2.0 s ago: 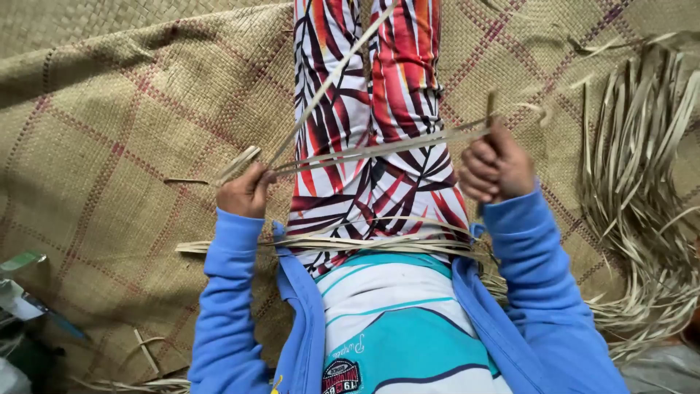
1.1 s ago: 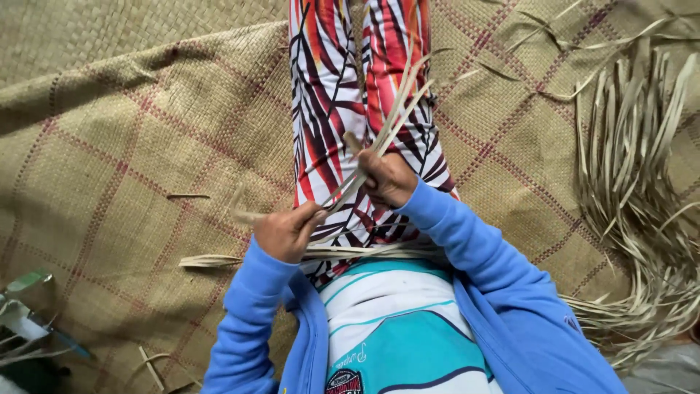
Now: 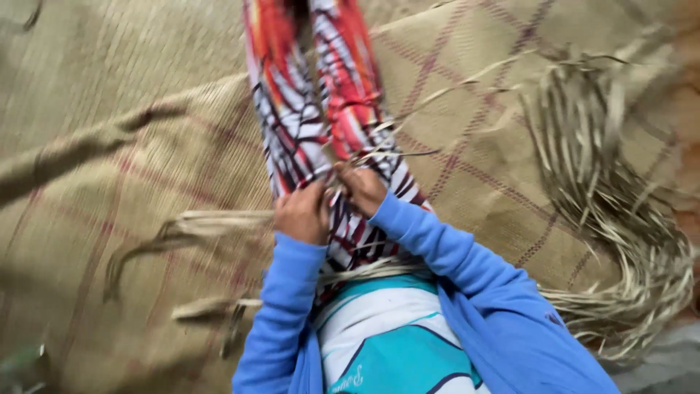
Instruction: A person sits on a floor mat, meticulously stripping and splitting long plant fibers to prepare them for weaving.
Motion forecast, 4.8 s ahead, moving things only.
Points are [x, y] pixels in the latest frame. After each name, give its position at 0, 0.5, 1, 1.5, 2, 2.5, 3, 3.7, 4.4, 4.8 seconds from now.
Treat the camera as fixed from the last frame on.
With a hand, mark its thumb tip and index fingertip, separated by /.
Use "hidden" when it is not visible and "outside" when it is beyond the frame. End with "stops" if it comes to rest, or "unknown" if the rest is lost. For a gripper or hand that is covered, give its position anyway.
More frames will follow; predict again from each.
flat wooden scraping stick: [341, 177] [428, 131] [376, 168] [360, 192] [347, 172] [352, 174] [356, 162] [472, 83] [350, 202] [335, 187]
small bunch of long dried leaf strips: [331, 184] [315, 169] [339, 162] [330, 168] [333, 176] [337, 175] [334, 177] [283, 226] [325, 198] [322, 204]
left hand: [330, 193]/[325, 188] [308, 185]/[305, 191] [331, 182]/[327, 184] [331, 189]/[322, 198] [344, 198]/[333, 204] [352, 197]/[342, 203] [336, 201]/[337, 213] [266, 236]/[278, 239] [333, 209]/[330, 226] [331, 220]/[325, 231]
right hand: [340, 168]/[339, 188] [406, 128]/[416, 126] [364, 162]/[348, 166] [348, 174]/[353, 206] [329, 164]/[338, 177] [332, 156]/[335, 173] [334, 157]/[347, 156] [462, 68]/[477, 69] [348, 185]/[339, 193] [313, 184]/[331, 194]

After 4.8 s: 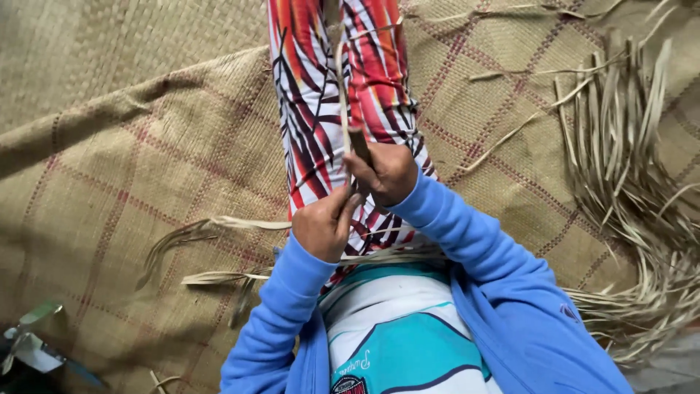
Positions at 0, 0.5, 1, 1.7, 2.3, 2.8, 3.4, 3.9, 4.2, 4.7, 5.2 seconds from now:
flat wooden scraping stick: [365, 164] [450, 91] [459, 110] [363, 157] [495, 47] [348, 187] [398, 108] [501, 74] [376, 174] [354, 176] [455, 57]
small bunch of long dried leaf strips: [350, 181] [341, 208] [357, 200] [355, 203] [332, 221] [348, 213] [354, 213] [339, 204] [361, 201] [356, 210] [334, 247]
left hand: [357, 198]/[350, 208] [339, 228]/[345, 228] [363, 221]/[356, 222] [357, 216]/[349, 232] [311, 243]/[301, 262] [344, 221]/[337, 235] [341, 239]/[337, 251] [324, 230]/[326, 236] [363, 211]/[360, 230] [362, 221]/[361, 233] [322, 285]/[319, 300]
right hand: [344, 158]/[360, 171] [438, 73]/[450, 86] [503, 118]/[463, 139] [338, 149]/[366, 164] [487, 29]/[493, 50] [324, 192]/[341, 199] [386, 99]/[389, 89] [513, 30]/[507, 34] [358, 177]/[371, 186] [336, 174]/[355, 188] [445, 43]/[453, 31]

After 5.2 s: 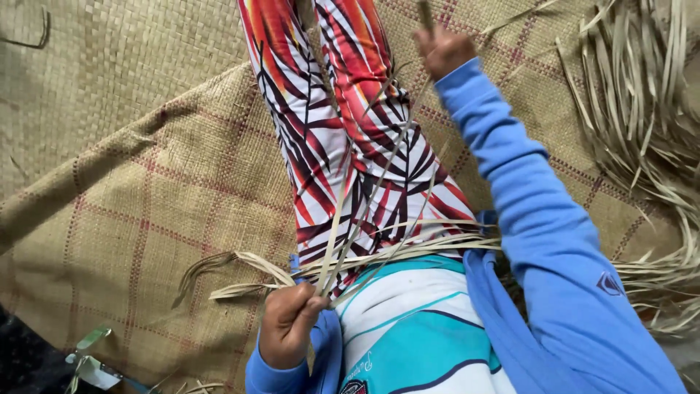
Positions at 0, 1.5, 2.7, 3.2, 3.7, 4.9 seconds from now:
flat wooden scraping stick: [431, 38] [484, 75] [375, 185] [426, 190] [342, 203] [357, 210]
small bunch of long dried leaf strips: [336, 257] [286, 238] [318, 213] [310, 207] [338, 215] [353, 224]
left hand: [323, 300]/[323, 314] [264, 262]/[266, 253] [315, 213]/[317, 215] [295, 208]/[306, 212] [325, 218]/[333, 228] [344, 229]/[347, 238]
right hand: [417, 26]/[423, 12] [469, 64]/[484, 39] [373, 183]/[380, 204] [434, 138]/[429, 189] [339, 198]/[348, 223] [357, 209]/[357, 227]

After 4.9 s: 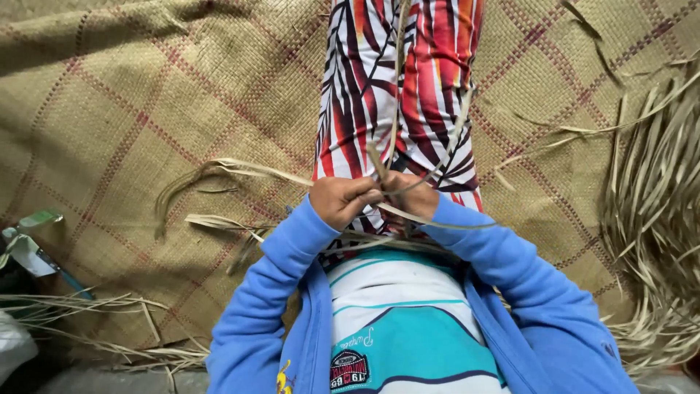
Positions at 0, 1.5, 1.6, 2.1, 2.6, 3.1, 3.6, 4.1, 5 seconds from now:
flat wooden scraping stick: [385, 181] [414, 226] [384, 233] [367, 172] [428, 133] [457, 113] [422, 136] [432, 151] [472, 100]
small bunch of long dried leaf strips: [381, 194] [355, 163] [369, 150] [354, 193] [345, 174] [358, 144] [399, 153] [406, 154] [379, 178]
left hand: [377, 195]/[373, 205] [347, 165]/[340, 181] [352, 174]/[339, 188] [346, 194]/[338, 197] [272, 190]/[273, 188] [276, 91]/[245, 81] [399, 167]/[384, 167] [405, 169]/[394, 170] [369, 193]/[369, 199]
right hand: [387, 179]/[377, 198] [381, 216]/[370, 195] [352, 213]/[345, 172] [350, 158]/[343, 147] [412, 125]/[412, 116] [441, 107]/[436, 99] [403, 133]/[407, 126] [437, 149]/[408, 141] [457, 82]/[479, 88]

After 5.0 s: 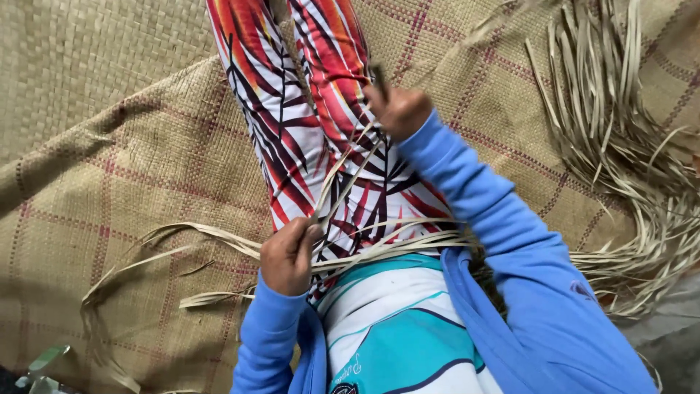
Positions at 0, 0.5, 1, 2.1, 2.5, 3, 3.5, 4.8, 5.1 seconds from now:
flat wooden scraping stick: [385, 101] [390, 131] [347, 224] [413, 160] [326, 183] [426, 58] [425, 97] [432, 24] [405, 67]
small bunch of long dried leaf strips: [326, 206] [320, 201] [326, 207] [333, 186] [324, 200] [327, 205] [337, 194] [329, 230] [331, 218]
left hand: [316, 226]/[319, 231] [312, 225]/[314, 230] [320, 224]/[325, 227] [331, 195]/[332, 200] [328, 205]/[332, 212] [319, 226]/[321, 228] [335, 209]/[336, 210] [321, 252]/[321, 260] [325, 234]/[329, 243]
right hand: [365, 91]/[385, 89] [404, 92]/[396, 105] [321, 230]/[326, 220] [404, 152]/[397, 151] [310, 186]/[333, 196] [412, 34]/[423, 50] [428, 61]/[444, 52] [414, 12]/[431, 32] unknown

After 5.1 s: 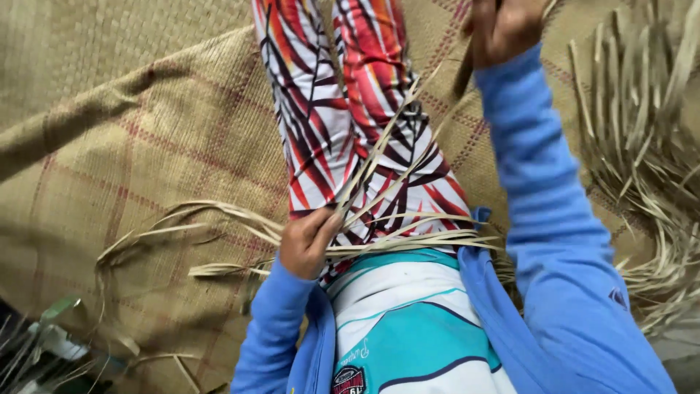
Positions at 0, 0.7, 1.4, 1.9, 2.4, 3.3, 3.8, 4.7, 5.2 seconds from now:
flat wooden scraping stick: [438, 57] [340, 187] outside [355, 195] [377, 124] [366, 207] [361, 159] [444, 136] [378, 179]
small bunch of long dried leaf strips: [346, 206] [350, 212] [336, 226] [353, 215] [359, 204] [370, 227] [370, 211] [330, 177] [343, 172]
left hand: [339, 221]/[341, 231] [355, 211]/[350, 226] [322, 248]/[325, 258] [357, 217]/[349, 240] [357, 226]/[359, 240] [371, 225]/[366, 244] [368, 227]/[362, 243] [324, 183]/[334, 189] [333, 179]/[344, 186]

